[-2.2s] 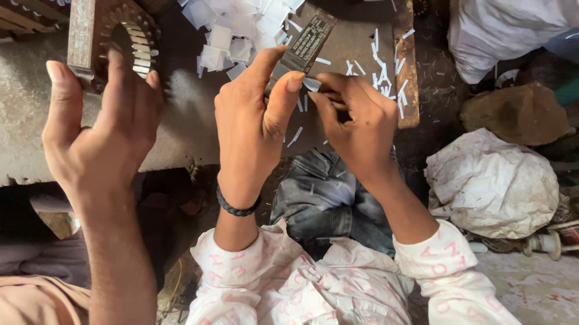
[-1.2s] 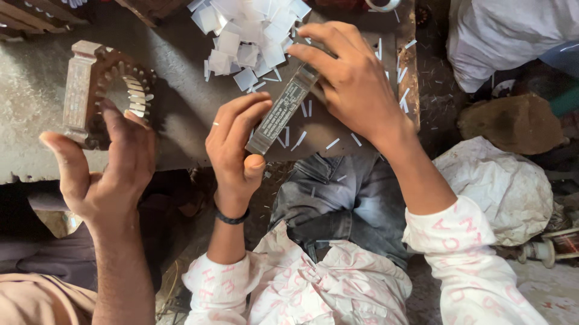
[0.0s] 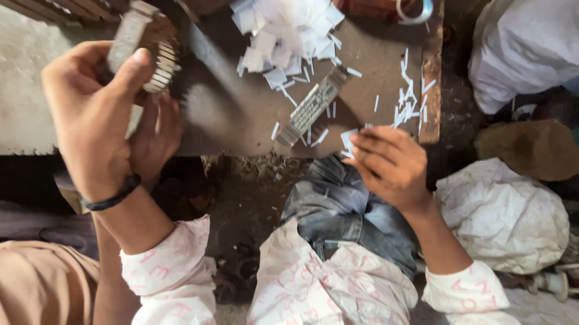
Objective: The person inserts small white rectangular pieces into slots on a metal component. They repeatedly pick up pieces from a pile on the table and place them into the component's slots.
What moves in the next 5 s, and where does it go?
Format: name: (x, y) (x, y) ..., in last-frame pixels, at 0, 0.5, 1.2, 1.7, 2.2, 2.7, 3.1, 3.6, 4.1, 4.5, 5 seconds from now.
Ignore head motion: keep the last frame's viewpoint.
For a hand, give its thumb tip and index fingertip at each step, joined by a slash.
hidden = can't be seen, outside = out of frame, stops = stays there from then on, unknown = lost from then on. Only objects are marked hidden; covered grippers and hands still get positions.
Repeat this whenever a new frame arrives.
dark metal stator core with labels: (312, 107) (312, 107) (312, 107) (312, 107) (312, 107) (312, 107) (310, 101) (309, 97) (322, 91) (327, 95) (328, 95)
rusty brown stator housing: (147, 50) (191, 40) (188, 28) stops
small white insulation piece: (349, 140) (350, 134) (338, 60) (375, 170) (358, 184) (337, 184) (346, 149) (327, 118) (322, 113) (325, 124) hidden
left hand: (142, 58)/(136, 56) (190, 30)/(176, 28) (209, 163)/(198, 152) (368, 186)/(363, 162) (349, 186)/(357, 180) (330, 184)/(332, 183) (283, 135)/(296, 123) (297, 80)/(286, 113) (325, 81)/(315, 77) (339, 82)/(321, 79) (333, 81)/(320, 81)
right hand: (348, 159)/(356, 151) (350, 143)/(360, 136) (352, 57)/(348, 50) (377, 162)/(387, 151) (380, 178)/(370, 177) (355, 179)/(348, 173) (354, 151)/(359, 145) (333, 122)/(339, 115) (329, 123)/(332, 111) (329, 129)/(336, 118) (345, 97)/(356, 83)

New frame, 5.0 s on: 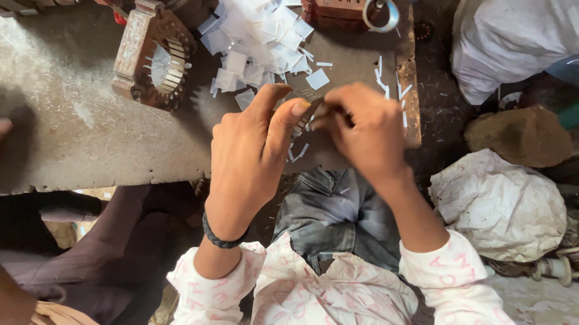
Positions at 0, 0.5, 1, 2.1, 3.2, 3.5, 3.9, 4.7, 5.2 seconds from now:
dark metal stator core with labels: (302, 110) (302, 103) (289, 129) (289, 129) (287, 127) (288, 129) (289, 130) (287, 130) (283, 134)
small white insulation piece: (318, 79) (328, 133) (346, 171) (322, 202) (297, 133) (300, 137) hidden hidden hidden
left hand: (303, 98)/(293, 97) (300, 87)/(277, 57) (299, 161)/(295, 162) (316, 207)/(322, 203) (264, 164)/(276, 127) (265, 168)/(280, 127) (264, 172)/(283, 128) (266, 164)/(275, 137) (256, 155)/(274, 148)
right hand: (321, 109)/(330, 95) (328, 169)/(335, 133) (358, 168)/(350, 165) (341, 202)/(331, 194) (300, 139)/(304, 128) (304, 140)/(306, 130) (300, 131)/(320, 118) (332, 88)/(333, 66) (310, 96)/(307, 64)

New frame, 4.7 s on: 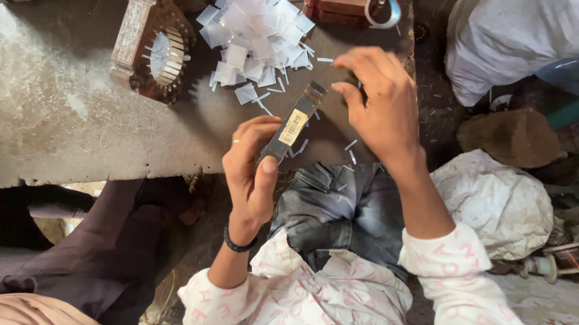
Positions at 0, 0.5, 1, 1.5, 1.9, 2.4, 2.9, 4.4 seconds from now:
dark metal stator core with labels: (292, 126) (287, 131) (285, 133) (285, 136) (285, 136) (285, 136) (285, 136) (309, 113)
small white insulation piece: hidden hidden (327, 84) (332, 150) (341, 189) (336, 197) (329, 175) (315, 131)
left hand: (274, 161)/(281, 133) (262, 151)/(278, 144) (247, 164)/(244, 124) (308, 211)/(308, 205) (339, 196)/(333, 182) (326, 200)/(329, 193) (278, 188)/(277, 179) (308, 151)/(292, 109)
right hand: (338, 85)/(341, 63) (315, 93)/(314, 60) (336, 113)/(338, 88) (327, 169)/(340, 151) (347, 185)/(353, 180) (356, 191)/(346, 188) (339, 172)/(338, 165) (315, 125)/(330, 112)

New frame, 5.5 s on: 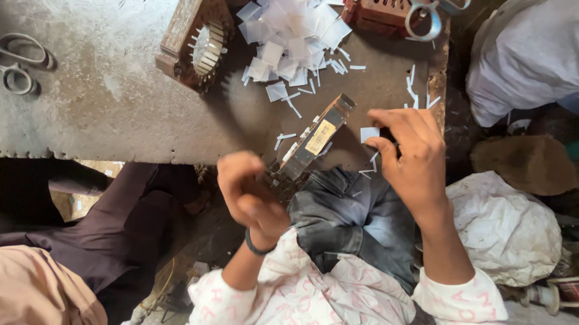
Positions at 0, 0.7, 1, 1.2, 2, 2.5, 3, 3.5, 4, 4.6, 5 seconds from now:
dark metal stator core with labels: (314, 143) (314, 143) (314, 143) (314, 143) (314, 143) (344, 105) (352, 96) (351, 95) (352, 97) (323, 133) (336, 120)
small white insulation piece: (369, 135) (395, 184) (388, 224) (386, 214) (342, 182) (351, 137) (350, 128) (350, 120) hidden hidden hidden
left hand: (252, 207)/(260, 162) (274, 281)/(269, 248) (377, 226)/(387, 211) (378, 226)/(377, 211) (283, 196)/(284, 184) (339, 129)/(320, 111) (357, 110)/(334, 89) (358, 114)/(332, 93) (362, 117)/(337, 94) (306, 158)/(305, 128) (319, 136)/(318, 122)
right hand: (371, 138)/(374, 120) (411, 172)/(426, 164) (393, 214)/(403, 212) (405, 206)/(401, 204) (349, 181)/(352, 174) (355, 138)/(365, 130) (352, 122)/(357, 115) (348, 124)/(358, 110) (350, 108)/(369, 102) (356, 116)/(371, 106) (358, 110)/(371, 105)

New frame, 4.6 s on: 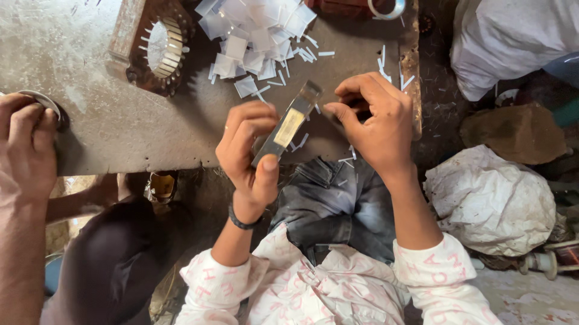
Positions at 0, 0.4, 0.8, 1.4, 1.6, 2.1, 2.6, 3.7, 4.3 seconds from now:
dark metal stator core with labels: (289, 126) (301, 111) (295, 112) (295, 112) (295, 112) (295, 112) (295, 109) (308, 96) (312, 96)
small white insulation piece: (246, 87) (246, 87) (243, 90) (304, 190) (320, 182) (312, 194) (331, 166) (320, 123) hidden
left hand: (272, 153)/(274, 123) (285, 130)/(287, 115) (251, 122)/(239, 93) (293, 193)/(293, 185) (311, 190)/(312, 181) (303, 199)/(308, 198) (267, 157)/(270, 129) (322, 98)/(303, 103) (330, 100)/(301, 107)
right hand: (328, 105)/(342, 94) (329, 99)/(341, 93) (329, 97)/(342, 93) (308, 196)/(315, 177) (322, 180)/(329, 172) (320, 196)/(315, 185) (338, 166)/(341, 157) (317, 132)/(326, 108) (325, 105)/(336, 101)

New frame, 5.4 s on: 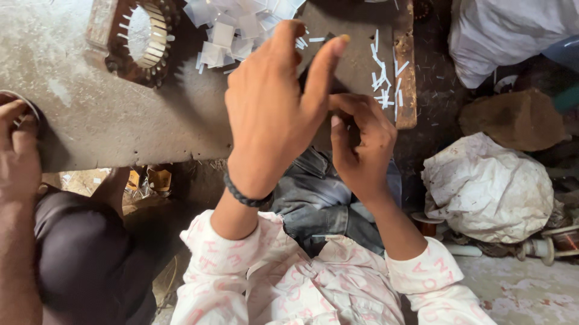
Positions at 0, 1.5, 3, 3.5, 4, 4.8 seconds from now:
dark metal stator core with labels: (317, 72) (305, 87) (305, 87) (305, 87) (305, 87) (310, 84)
small white insulation piece: hidden hidden (333, 155) (334, 162) (330, 177) (319, 106)
left hand: (338, 42)/(303, 37) (196, 41)/(196, 30) (326, 161)/(323, 154) (332, 168)/(325, 161) (325, 181)/(326, 184) (285, 117)/(293, 95)
right hand: (339, 116)/(333, 100) (320, 116)/(319, 107) (339, 153)/(348, 136) (343, 153)/(348, 149) (345, 172)/(337, 167) (328, 105)/(330, 97)

